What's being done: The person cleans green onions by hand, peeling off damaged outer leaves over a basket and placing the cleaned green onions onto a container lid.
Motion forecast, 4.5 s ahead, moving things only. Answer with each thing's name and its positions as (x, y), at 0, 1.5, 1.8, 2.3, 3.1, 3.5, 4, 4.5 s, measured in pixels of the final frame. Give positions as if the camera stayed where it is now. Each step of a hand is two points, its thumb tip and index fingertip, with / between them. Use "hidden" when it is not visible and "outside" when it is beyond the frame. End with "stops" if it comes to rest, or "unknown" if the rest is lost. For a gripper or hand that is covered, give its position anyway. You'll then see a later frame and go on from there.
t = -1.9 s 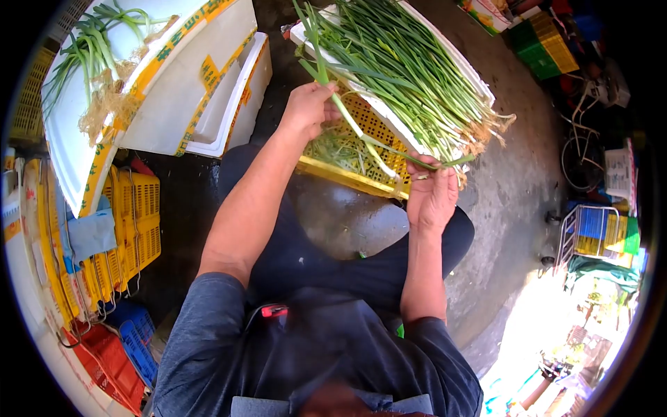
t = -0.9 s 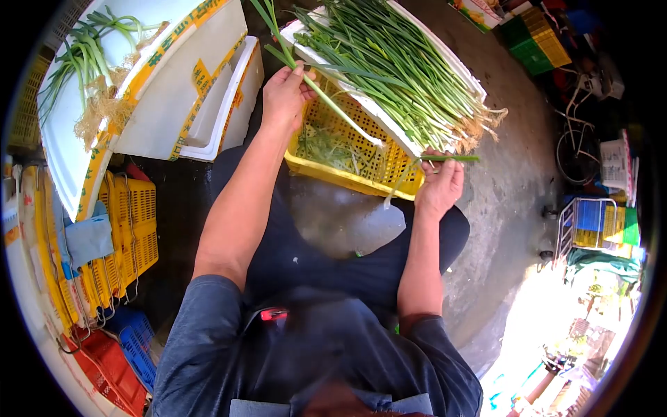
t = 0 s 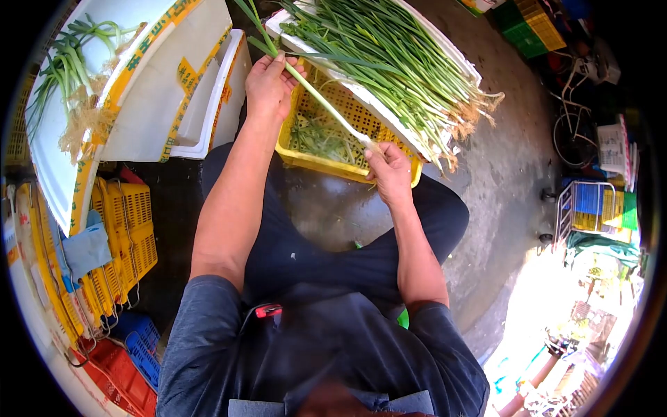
bunch of green onions: (305, 83) (303, 76) (336, 101) (344, 124) (351, 129) (344, 122) (327, 104) (308, 94)
long thin green onion leaf: hidden hidden hidden hidden (425, 133) (424, 152) (413, 198) (480, 169)
left hand: (280, 55)/(284, 53) (319, 65)/(320, 70) (352, 99)/(360, 108) (357, 133)/(356, 136) (364, 141)/(361, 145) (360, 123)/(359, 127) (339, 97)/(342, 104) (319, 82)/(324, 82)
right hand: (367, 152)/(369, 151) (459, 130)/(456, 129) (383, 147)/(382, 141) (372, 149)/(366, 149) (381, 140)/(378, 146) (370, 149)/(369, 147) (360, 166)/(363, 164) (431, 163)/(431, 161)

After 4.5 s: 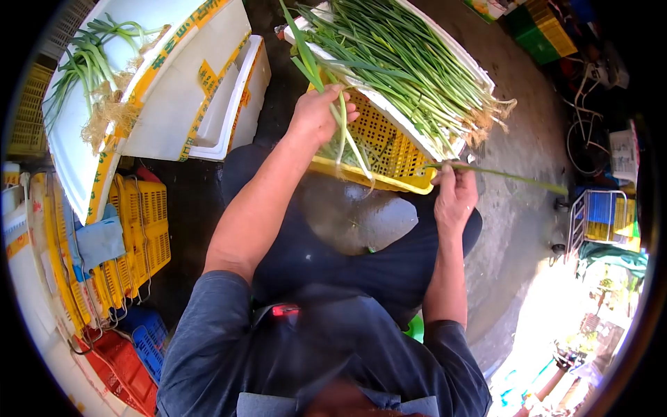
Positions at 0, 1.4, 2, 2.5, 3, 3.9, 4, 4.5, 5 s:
bunch of green onions: (326, 99) (326, 99) (319, 89) (347, 91) (371, 115) (374, 116) (377, 117) (374, 128) (319, 84)
left hand: (336, 87)/(342, 88) (338, 91)/(337, 93) (339, 81)/(345, 80) (367, 99)/(374, 110) (379, 131)/(380, 150) (377, 137)/(374, 154) (379, 140)/(376, 157) (380, 144)/(373, 158) (333, 72)/(343, 80)
right hand: (445, 168)/(444, 165) (372, 159)/(372, 158) (430, 178)/(427, 177) (404, 147)/(405, 146) (443, 74)/(451, 54) (462, 73)/(467, 61) (464, 70)/(473, 47) (473, 74)/(469, 62) (396, 137)/(395, 124)

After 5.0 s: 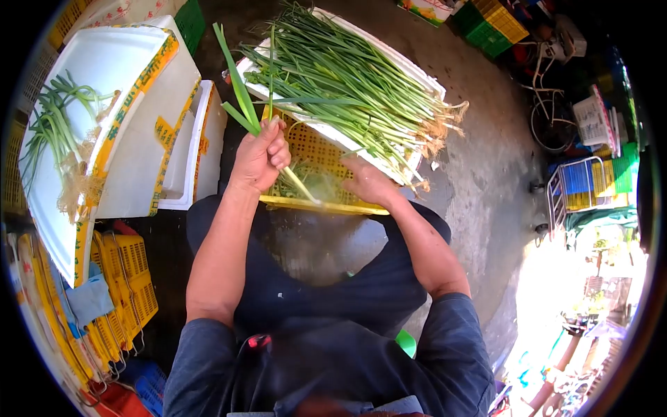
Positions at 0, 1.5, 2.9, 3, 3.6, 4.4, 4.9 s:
bunch of green onions: (261, 133) (266, 134) (279, 146) (281, 145) (286, 146) (283, 140) (311, 149)
left hand: (271, 120)/(283, 125) (284, 124)/(284, 128) (294, 132)/(299, 132) (296, 133)/(301, 132) (300, 133)/(306, 130) (311, 149)/(312, 143) (332, 170)/(334, 165)
right hand: (347, 168)/(344, 154) (386, 147)/(389, 145) (314, 197)/(309, 201) (313, 194)/(310, 199) (326, 178)/(322, 185) (364, 151)/(364, 149) (383, 86)/(370, 71)

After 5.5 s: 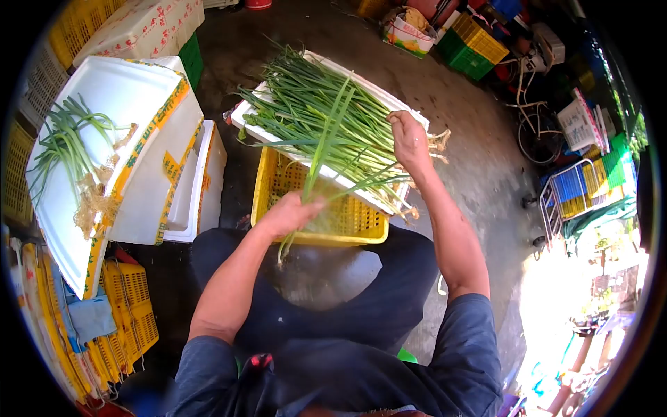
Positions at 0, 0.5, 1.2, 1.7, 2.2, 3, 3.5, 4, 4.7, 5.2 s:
bunch of green onions: (310, 188) (320, 196) (320, 196) (310, 194) (290, 183) (253, 166) (248, 158) (274, 169) (281, 171) (283, 171)
green onion with bushy roots: hidden hidden hidden hidden hidden hidden (370, 141) (347, 165) (299, 185) (299, 185)
left hand: (321, 205)/(321, 205) (327, 215)/(326, 215) (325, 211)/(324, 218) (320, 209)/(317, 218) (305, 194)/(305, 203) (266, 156)/(266, 163) (264, 151)/(264, 154) (291, 165)/(292, 166) (302, 173)/(297, 175) (304, 175)/(300, 175)
right hand: (394, 121)/(390, 117) (390, 118)/(379, 108) (398, 141)/(393, 140) (413, 198)/(409, 193) (429, 217)/(426, 212) (345, 178)/(344, 176) (376, 156)/(381, 154) (350, 178)/(351, 180) (313, 206)/(309, 207) (313, 207)/(313, 206)

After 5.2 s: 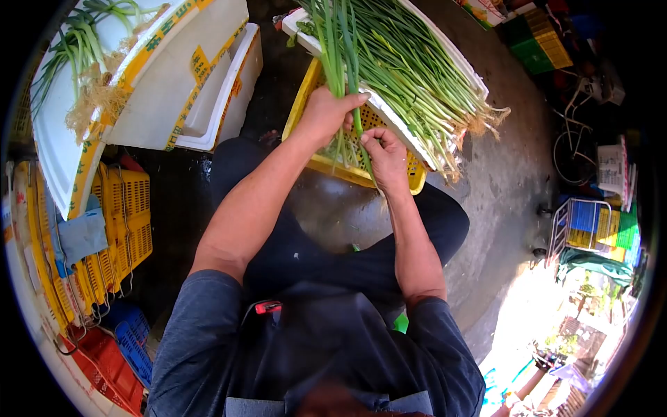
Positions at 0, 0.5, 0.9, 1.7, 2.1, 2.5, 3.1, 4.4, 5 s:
bunch of green onions: (340, 89) (340, 91) (339, 92) (346, 97) (348, 97) (352, 100) (348, 99) (316, 80) (319, 81)
green onion with bushy roots: (355, 109) (355, 111) (354, 113) (361, 120) (362, 120) (365, 125) (359, 124) (330, 95) (338, 98)
left hand: (366, 99)/(359, 98) (366, 98)/(360, 99) (367, 101)/(359, 101) (366, 104)/(361, 105) (368, 102)/(364, 105) (373, 106)/(370, 105) (368, 102)/(362, 106) (334, 69)/(324, 76) (344, 77)/(334, 87)
right hand: (363, 138)/(363, 137) (364, 136)/(362, 135) (363, 138)/(360, 137) (370, 139)/(363, 141) (370, 137)/(363, 140) (368, 136)/(364, 143) (391, 144)/(382, 143) (387, 154)/(386, 146) (363, 141)/(357, 143)

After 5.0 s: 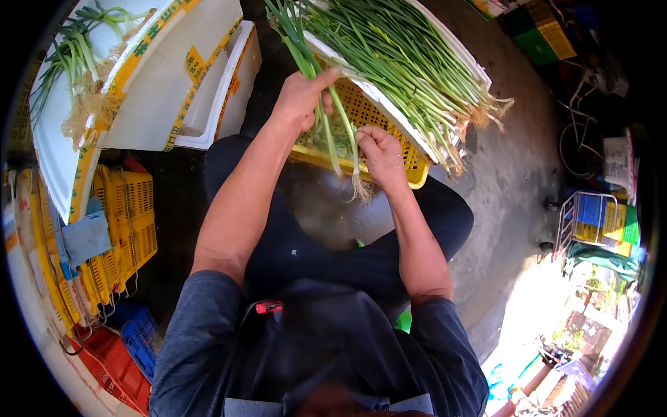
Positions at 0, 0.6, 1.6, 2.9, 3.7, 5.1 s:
bunch of green onions: (313, 75) (302, 73) (350, 92) (301, 64) (290, 61) (296, 65)
green onion with bushy roots: (332, 92) (318, 95) hidden hidden hidden hidden
thick green onion: hidden hidden hidden hidden (407, 90) (333, 74)
left hand: (337, 70)/(328, 81) (309, 61)/(315, 68) (366, 105)/(369, 107) (322, 60)/(321, 64) (312, 56)/(307, 61) (309, 53)/(305, 54)
right hand: (360, 135)/(354, 138) (415, 181)/(408, 180) (483, 106)/(484, 97) (405, 106)/(405, 106) (420, 105)/(426, 100) (428, 145)/(428, 138)

